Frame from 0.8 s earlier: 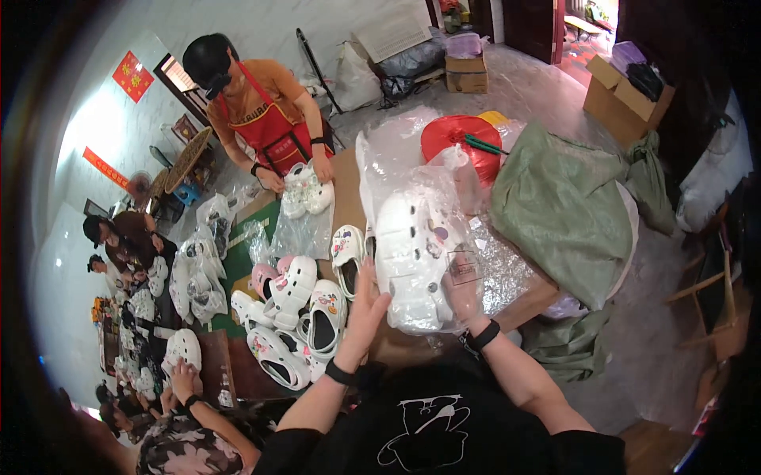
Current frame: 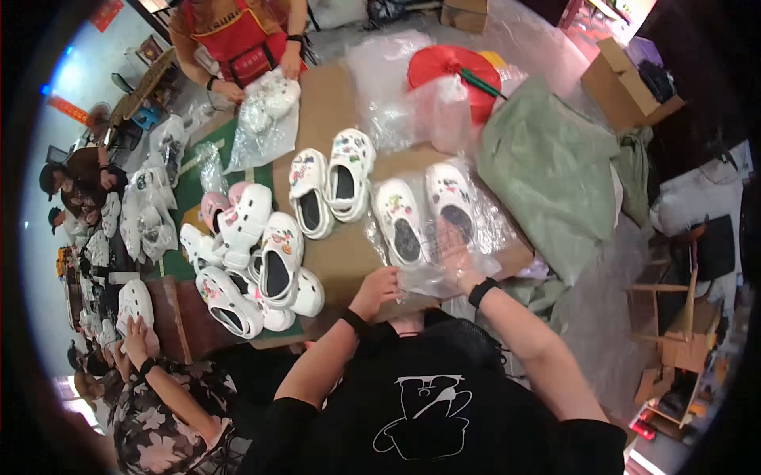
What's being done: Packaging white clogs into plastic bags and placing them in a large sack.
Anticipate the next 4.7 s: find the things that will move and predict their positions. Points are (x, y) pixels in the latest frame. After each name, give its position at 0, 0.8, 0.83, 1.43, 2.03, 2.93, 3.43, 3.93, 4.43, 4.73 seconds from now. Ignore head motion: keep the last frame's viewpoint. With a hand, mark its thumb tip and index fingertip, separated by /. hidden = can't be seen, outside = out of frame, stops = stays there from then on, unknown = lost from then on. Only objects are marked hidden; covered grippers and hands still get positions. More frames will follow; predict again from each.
left hand: (390, 278)/(400, 272) (381, 297)/(381, 300) (381, 297)/(381, 300) (388, 297)/(391, 298) (417, 314)/(414, 295) (393, 290)/(389, 286) (398, 297)/(396, 296) (401, 310)/(402, 307) (406, 293)/(403, 290) (410, 287)/(411, 286)
right hand: (441, 249)/(439, 224) (499, 273)/(501, 280) (499, 273)/(501, 280) (502, 267)/(503, 276) (509, 264)/(507, 260) (504, 267)/(506, 272) (505, 264)/(506, 269) (504, 259)/(506, 266) (478, 252)/(481, 243) (475, 255)/(471, 248)

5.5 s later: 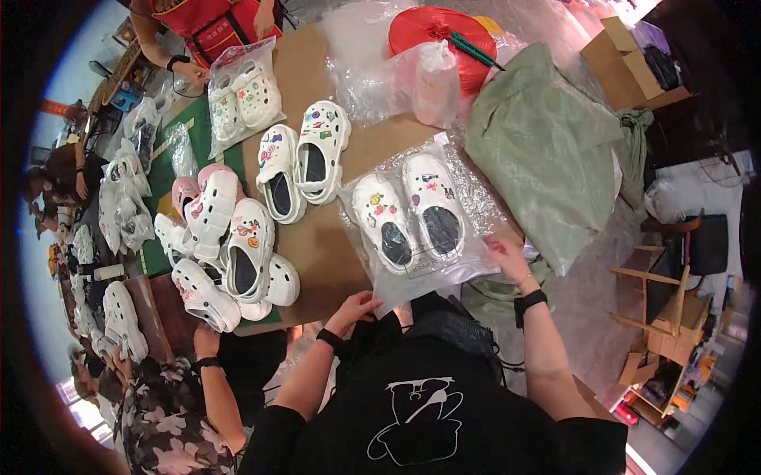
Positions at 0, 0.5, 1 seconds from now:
pair of white clogs in a clear plastic bag: (411, 218) (413, 212) (461, 240)
left hand: (381, 301)/(382, 300) (391, 271)/(391, 267) (408, 295)/(411, 286)
right hand: (483, 250)/(486, 245) (448, 242)/(445, 240) (480, 294)/(469, 285)

